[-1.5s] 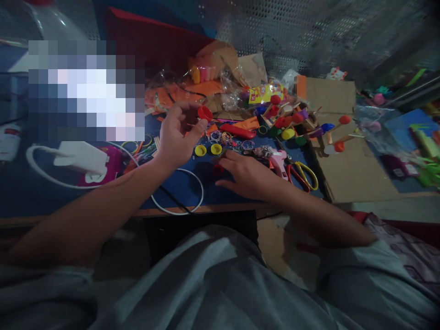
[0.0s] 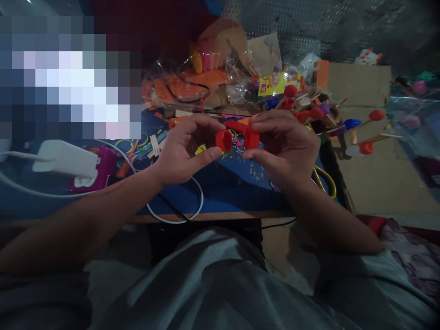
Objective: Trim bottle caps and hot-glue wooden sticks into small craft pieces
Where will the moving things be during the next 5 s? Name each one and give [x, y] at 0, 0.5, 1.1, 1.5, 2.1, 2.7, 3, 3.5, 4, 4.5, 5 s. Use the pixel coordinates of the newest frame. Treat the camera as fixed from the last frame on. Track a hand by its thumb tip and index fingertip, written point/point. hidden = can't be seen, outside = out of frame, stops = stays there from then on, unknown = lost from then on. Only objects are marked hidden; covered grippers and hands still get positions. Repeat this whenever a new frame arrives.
red bottle cap: [224, 140] [227, 145] [229, 147] stops
red bottle cap: [251, 138] [239, 146] [237, 148] stops
left hand: [226, 155]/[222, 135] [225, 161]/[228, 136] [228, 168]/[230, 138] [227, 165]/[228, 136] [227, 168]/[231, 137] [228, 169]/[234, 139] [228, 167]/[235, 142] [228, 171]/[234, 143] [229, 166]/[234, 136] [228, 173]/[233, 139] [227, 172]/[231, 138]
right hand: [239, 155]/[248, 130] [232, 162]/[235, 137] [232, 164]/[237, 142] [233, 163]/[237, 143] [232, 162]/[238, 145] [234, 164]/[241, 150] [232, 163]/[242, 150] stops

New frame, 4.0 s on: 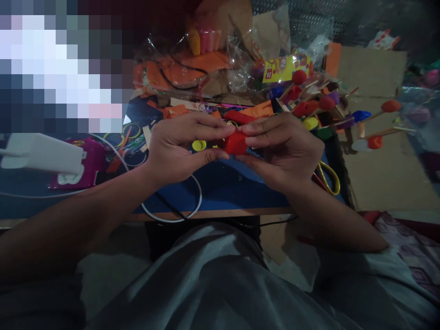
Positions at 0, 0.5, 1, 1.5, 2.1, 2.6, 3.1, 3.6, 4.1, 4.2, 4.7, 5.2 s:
red bottle cap: [232, 143] [231, 144] [231, 143] [230, 141] [230, 140] [230, 141] [230, 142] [230, 149] [226, 142] [226, 142] [221, 139] [220, 143]
red bottle cap: [241, 143] [240, 144] [240, 143] [239, 141] [238, 140] [239, 141] [236, 140] [238, 147] [235, 142] [235, 142] [229, 140] [228, 142]
left hand: [230, 162]/[237, 128] [229, 170]/[236, 131] [228, 169]/[234, 130] [230, 165]/[234, 131] [226, 161]/[229, 128] [227, 163]/[232, 127] [233, 162]/[235, 136] [228, 157]/[233, 147] [233, 166]/[228, 138] [233, 165]/[227, 140] [230, 169]/[218, 139] [235, 167]/[222, 138]
right hand: [232, 161]/[247, 147] [233, 158]/[246, 146] [231, 159]/[246, 147] [231, 157]/[243, 146] [230, 155]/[239, 142] [231, 158]/[240, 141] [224, 156]/[233, 131] [220, 167]/[223, 136] [228, 151]/[222, 133] [226, 153]/[221, 129] [231, 153]/[229, 146] [259, 134]/[249, 138]

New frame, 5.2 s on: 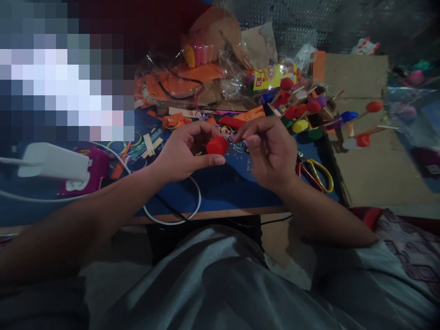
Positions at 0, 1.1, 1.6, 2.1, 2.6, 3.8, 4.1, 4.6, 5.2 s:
red bottle cap: [215, 147] [235, 152] [268, 131] [267, 133] [267, 133] [267, 133] [267, 133] [267, 133] hidden
red bottle cap: [222, 146] [241, 151] [273, 129] [272, 132] [272, 132] [272, 132] [272, 132] [272, 132] hidden
yellow bottle cap: [196, 148] [196, 148] [196, 148] [196, 148] [194, 147] [230, 169] [231, 174] [227, 160] [213, 136]
pink hot glue gun: [290, 157] [290, 157] [290, 157] [285, 165] [292, 155] [272, 148] [293, 135] hidden [279, 91]
left hand: [229, 168]/[217, 142] [218, 145]/[222, 135] [211, 143]/[208, 131] [216, 154]/[206, 135] [202, 149]/[200, 140] [232, 180]/[238, 157] [232, 184]/[241, 167] [228, 171]/[236, 150] [226, 150]/[223, 128]
right hand: [248, 138]/[241, 142] [243, 157]/[227, 145] [268, 137]/[265, 127] [279, 157]/[298, 168] [286, 163]/[293, 163] [261, 159]/[263, 150] [277, 150]/[278, 143] [307, 114]/[315, 112] [266, 115]/[270, 118]

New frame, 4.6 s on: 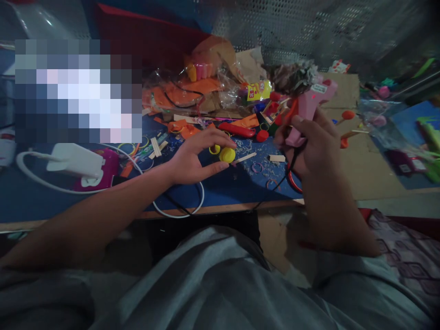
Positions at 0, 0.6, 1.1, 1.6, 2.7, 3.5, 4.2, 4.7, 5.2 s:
yellow bottle cap: [228, 155] [215, 137] [214, 141] [240, 174] [226, 153] [216, 136] [211, 129] stops
pink hot glue gun: [309, 99] [269, 104] [265, 129] [270, 122] [255, 132] [263, 129] [266, 137] stops
left hand: [228, 167]/[235, 149] [225, 149]/[222, 132] [223, 147]/[219, 127] [227, 172]/[232, 160] [230, 162]/[223, 151] [222, 149]/[213, 132] [215, 148]/[207, 122] [216, 149]/[207, 123] [218, 147]/[209, 125]
right hand: [289, 118]/[297, 117] [258, 120]/[262, 123] [248, 134]/[251, 137] [250, 122]/[256, 130] [225, 154]/[235, 140] [243, 132]/[244, 139] [234, 154]/[242, 149] [232, 157]/[245, 152] [230, 158]/[245, 154]

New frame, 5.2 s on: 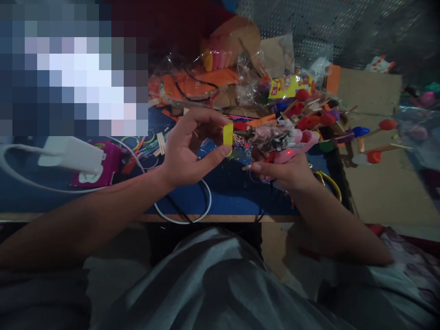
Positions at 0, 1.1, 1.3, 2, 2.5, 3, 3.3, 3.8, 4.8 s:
left hand: [234, 154]/[227, 125] [235, 156]/[224, 124] [233, 156]/[225, 126] [233, 154]/[228, 124] [230, 156]/[224, 120] [230, 158]/[221, 121] [230, 166]/[223, 126] [231, 160]/[224, 119] [225, 173]/[219, 118]

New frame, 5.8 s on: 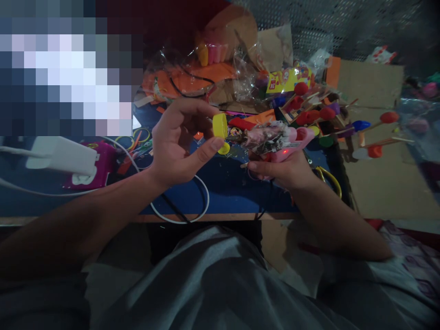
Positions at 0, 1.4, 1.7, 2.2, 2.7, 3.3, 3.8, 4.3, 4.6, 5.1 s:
left hand: [224, 157]/[216, 111] [218, 152]/[210, 110] [215, 152]/[208, 110] [217, 148]/[208, 109] [215, 148]/[208, 108] [216, 147]/[208, 109] [215, 146]/[210, 111] [214, 141]/[206, 110] [217, 141]/[213, 111] [217, 143]/[217, 114]
right hand: [243, 168]/[257, 163] [244, 164]/[254, 157] [244, 164]/[254, 160] [243, 163]/[254, 159] [241, 162]/[255, 159] [244, 159]/[260, 157] [240, 162]/[261, 157] [243, 160]/[262, 156] [244, 160]/[265, 155] [247, 160]/[266, 154]

